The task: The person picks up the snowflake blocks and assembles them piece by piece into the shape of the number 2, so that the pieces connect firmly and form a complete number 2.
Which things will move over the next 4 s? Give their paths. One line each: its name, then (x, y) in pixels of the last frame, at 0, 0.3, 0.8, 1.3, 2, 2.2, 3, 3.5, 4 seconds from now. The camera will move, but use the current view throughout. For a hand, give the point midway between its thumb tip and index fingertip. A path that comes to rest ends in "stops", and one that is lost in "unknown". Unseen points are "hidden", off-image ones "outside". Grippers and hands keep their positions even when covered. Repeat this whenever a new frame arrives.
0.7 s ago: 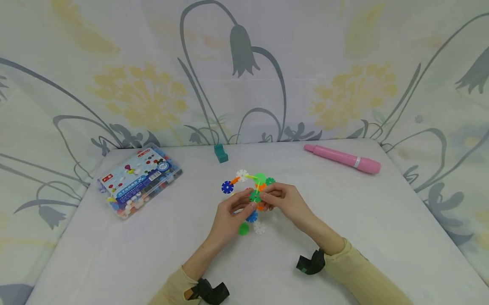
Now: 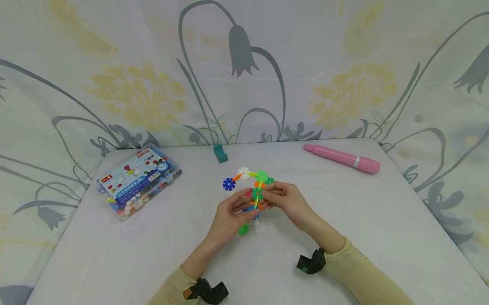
multicolored snowflake block assembly: (258, 194) (257, 193) (254, 192) (254, 193) (251, 189) stops
dark green snowflake disc: (270, 180) (270, 180) (270, 180) (270, 181) (268, 193) (260, 207) (250, 219) stops
right hand: (263, 193) (265, 191) (277, 177) (271, 182) (270, 190) (264, 204) (253, 218) (253, 216) (255, 215)

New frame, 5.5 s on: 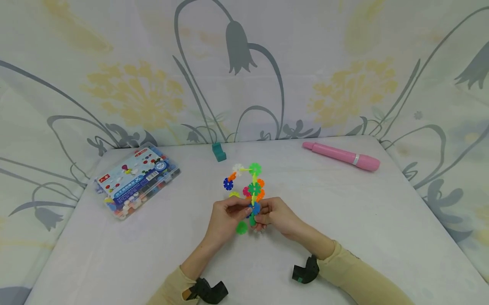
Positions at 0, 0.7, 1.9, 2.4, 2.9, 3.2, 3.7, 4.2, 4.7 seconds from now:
multicolored snowflake block assembly: (254, 189) (253, 191) (250, 183) (250, 185) (252, 187) (254, 188) (255, 183) (251, 178) (240, 172)
left hand: (254, 207) (254, 209) (251, 200) (252, 203) (253, 205) (253, 204) (255, 201) (252, 197) (242, 190)
right hand: (255, 217) (255, 219) (248, 218) (251, 221) (252, 222) (251, 216) (257, 203) (263, 193) (263, 196)

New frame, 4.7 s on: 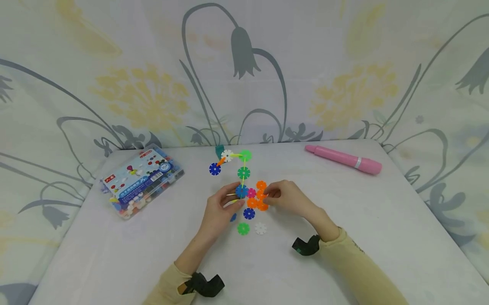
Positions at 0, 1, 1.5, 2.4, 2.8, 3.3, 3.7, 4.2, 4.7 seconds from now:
orange snowflake disc: (263, 206) (259, 204) (246, 212) stops
right hand: (266, 198) (260, 209) (249, 216) (249, 214) (250, 212) (248, 213) (249, 211) (250, 210) (248, 214)

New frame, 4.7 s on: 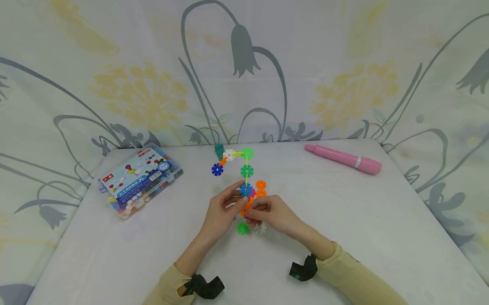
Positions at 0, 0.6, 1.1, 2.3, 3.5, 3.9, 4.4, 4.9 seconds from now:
right hand: (248, 214) (248, 212) (248, 212) (248, 211) (248, 210) (247, 210) (248, 211) (252, 202)

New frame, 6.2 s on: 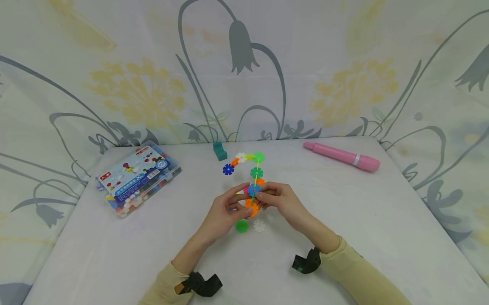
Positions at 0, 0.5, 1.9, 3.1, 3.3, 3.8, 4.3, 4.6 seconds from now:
multicolored snowflake block assembly: (257, 174) (254, 171) (244, 166) (245, 163) (245, 165) (244, 166) (245, 166) (249, 167)
dark green snowflake disc: (254, 200) (253, 194) (242, 190) (243, 191) (243, 193) (244, 194) (245, 194) (248, 195)
orange snowflake disc: (253, 210) (253, 207) (241, 201) (243, 201) (246, 204) (246, 206) (248, 207) (251, 207)
orange snowflake disc: hidden hidden (261, 193) (249, 217) stops
right hand: (258, 194) (258, 193) (262, 193) (251, 217) (251, 218) (248, 218) stops

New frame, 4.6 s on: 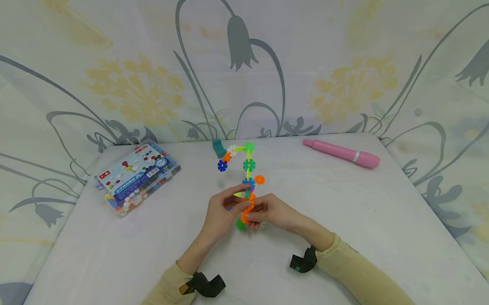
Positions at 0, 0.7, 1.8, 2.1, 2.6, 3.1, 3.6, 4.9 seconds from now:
multicolored snowflake block assembly: (249, 165) (248, 164) (245, 164) (248, 164) (252, 165) (248, 165) (247, 162) (238, 156)
dark green snowflake disc: (248, 193) (248, 193) (245, 191) hidden hidden hidden (245, 190) (241, 183)
orange snowflake disc: (251, 205) (250, 205) (245, 202) (248, 201) (248, 202) (248, 202) (243, 200) (240, 193)
orange snowflake disc: (247, 217) (247, 216) (242, 212) (247, 210) (248, 210) (248, 210) (242, 207) (240, 199)
orange snowflake disc: (260, 180) (260, 180) (260, 180) (260, 180) (260, 180) (260, 180) (260, 180) (258, 195)
right hand: (247, 216) (249, 213) (251, 203) (252, 202) (254, 201) (254, 201) (258, 194) (259, 200)

